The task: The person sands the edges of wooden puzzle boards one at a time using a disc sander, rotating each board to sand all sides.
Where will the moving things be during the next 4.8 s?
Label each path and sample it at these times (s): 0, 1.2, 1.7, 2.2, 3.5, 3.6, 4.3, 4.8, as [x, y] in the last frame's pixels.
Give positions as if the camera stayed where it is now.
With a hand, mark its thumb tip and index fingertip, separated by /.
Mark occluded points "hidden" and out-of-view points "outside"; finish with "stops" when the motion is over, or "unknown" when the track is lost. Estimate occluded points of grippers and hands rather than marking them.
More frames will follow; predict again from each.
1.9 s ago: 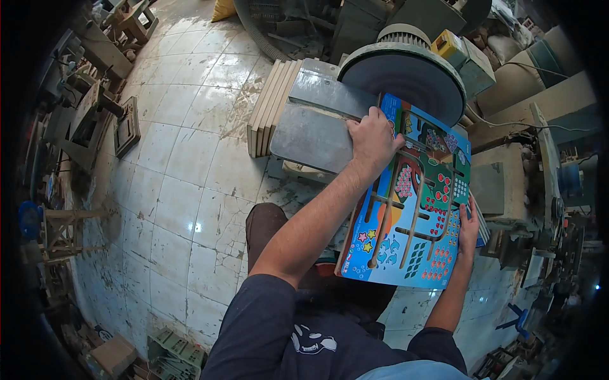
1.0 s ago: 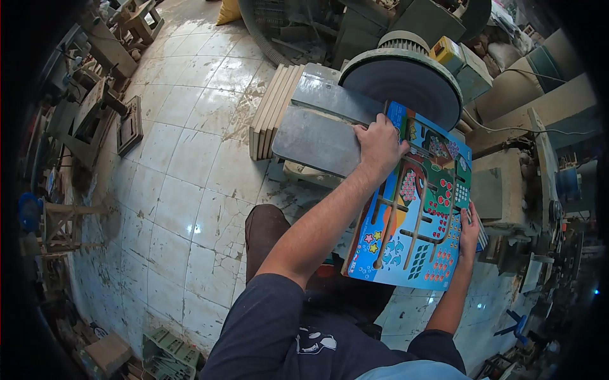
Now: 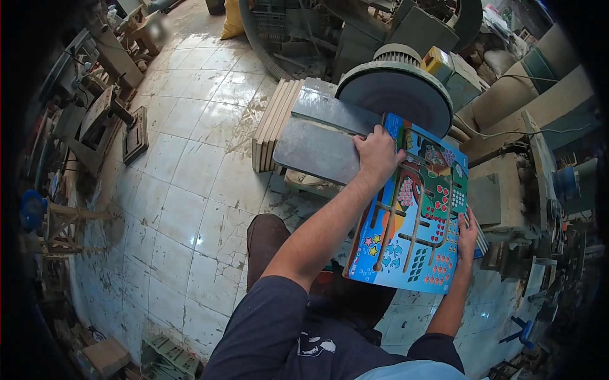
blue wooden maze puzzle board: [417, 207] [353, 247] [312, 257] [311, 263] [329, 267] [335, 228] [362, 236] [370, 230]
left hand: [401, 155]/[386, 142] [234, 218]/[265, 200] [190, 189]/[197, 189] [174, 198]/[205, 201] [297, 295]/[307, 263] [230, 249]/[211, 223] unknown
right hand: [461, 214]/[465, 207] [384, 263]/[390, 251] [375, 285]/[376, 273] [371, 291]/[374, 277] [392, 279]/[398, 273] [402, 282]/[405, 272] [425, 290]/[426, 280] [422, 291]/[424, 283]

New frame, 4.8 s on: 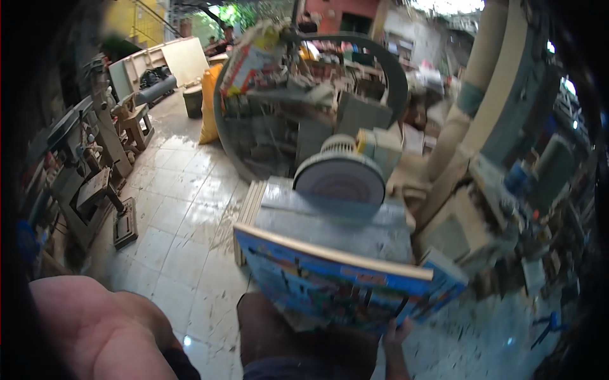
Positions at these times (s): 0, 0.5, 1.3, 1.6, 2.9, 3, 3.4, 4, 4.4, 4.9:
blue wooden maze puzzle board: [328, 283] [328, 280] [322, 267] [331, 268] [344, 262] stops
right hand: [390, 321]/[392, 316] [393, 312]/[390, 310] [400, 281]/[404, 277] [396, 267]/[398, 258] [410, 262]/[416, 251] stops

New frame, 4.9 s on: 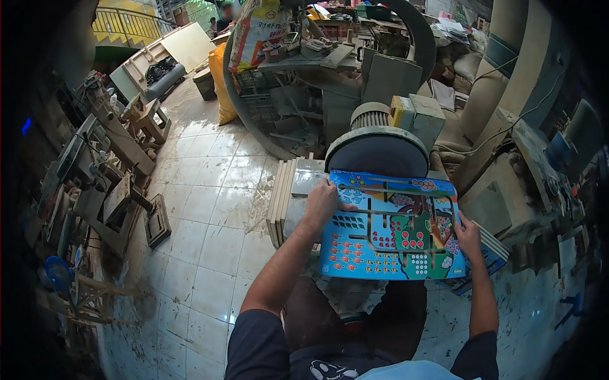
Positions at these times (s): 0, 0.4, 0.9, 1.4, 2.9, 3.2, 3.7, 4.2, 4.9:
blue wooden maze puzzle board: [393, 226] [389, 225] [385, 225] [383, 225] [376, 226] stops
left hand: [354, 209]/[330, 193] [350, 209]/[325, 190] [345, 208]/[320, 190] [343, 207]/[321, 186] [331, 207]/[312, 191] [331, 209]/[309, 187] [323, 206]/[308, 185] [303, 192]/[302, 191] [313, 205]/[299, 188]
right hand: [456, 223]/[461, 211] [453, 222]/[458, 211] [449, 222]/[454, 210] [448, 221]/[453, 210] [438, 223]/[442, 211] [435, 222]/[438, 211] [434, 223]/[437, 212] [430, 224]/[433, 212] [429, 225]/[432, 213]

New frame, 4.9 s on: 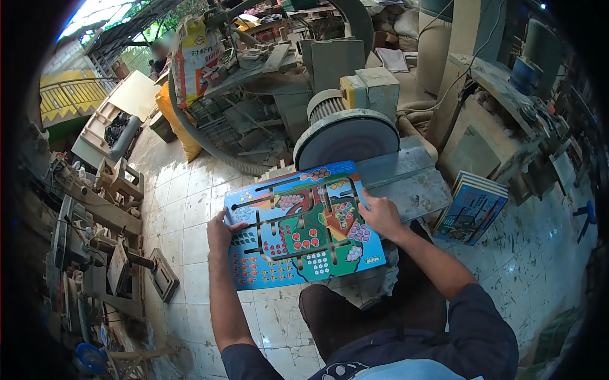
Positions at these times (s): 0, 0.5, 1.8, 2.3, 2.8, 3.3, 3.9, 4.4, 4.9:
blue wooden maze puzzle board: [300, 226] [297, 227] [292, 226] [304, 258] [319, 266] [336, 269] [370, 248] [394, 231] [400, 229]
left hand: [240, 221]/[226, 209] [233, 223]/[224, 210] [235, 224]/[222, 223] [200, 274]/[212, 256] [203, 286]/[193, 277] [229, 281]/[214, 277] [257, 265]/[273, 252] [331, 235]/[312, 227] [341, 229]/[317, 211]
right hand: [361, 206]/[364, 190] [358, 207]/[362, 190] [354, 209]/[357, 192] [382, 248]/[387, 231] [398, 250]/[405, 247] [416, 252]/[418, 244] [442, 244]/[438, 240] [464, 216]/[467, 194] [458, 198]/[458, 181]

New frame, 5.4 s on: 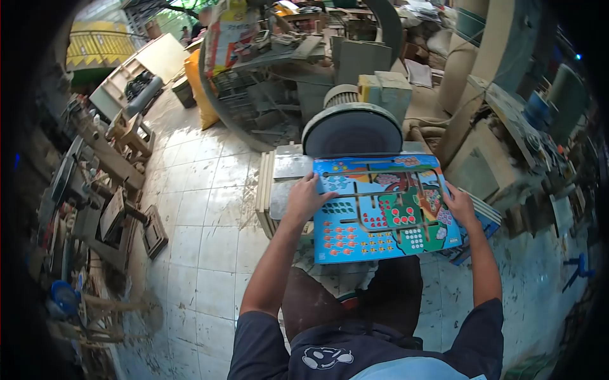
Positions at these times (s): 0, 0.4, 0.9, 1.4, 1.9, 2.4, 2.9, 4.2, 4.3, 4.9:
left hand: [336, 196]/[315, 175] [337, 194]/[317, 173] [337, 193]/[318, 173] [336, 193]/[317, 174] [333, 191]/[313, 170] [333, 194]/[312, 173] [336, 195]/[313, 175] [333, 193]/[319, 178] [331, 192]/[320, 178] [323, 192]/[314, 181]

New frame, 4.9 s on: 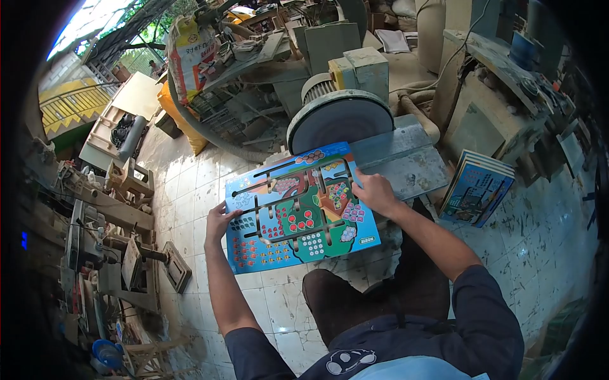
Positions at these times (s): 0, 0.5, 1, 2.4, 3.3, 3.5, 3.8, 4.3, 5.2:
blue wooden maze puzzle board: [297, 209] [295, 209] [293, 209] [303, 247] [337, 284] [338, 288] [334, 293] [301, 307] [364, 261]
left hand: [240, 211]/[233, 201] [239, 212]/[233, 202] [237, 213]/[230, 204] [211, 261]/[225, 249] [223, 299]/[232, 289] [221, 307]/[236, 297] [223, 326]/[252, 312] [257, 329]/[267, 315] [285, 296]/[272, 279]
right hand: [354, 186]/[357, 169] [350, 187]/[353, 171] [348, 187]/[351, 171] [378, 234]/[380, 220] [421, 263]/[419, 253] [415, 273]/[414, 261] [415, 264]/[413, 253] [381, 302]/[379, 274] [425, 257]/[422, 243]

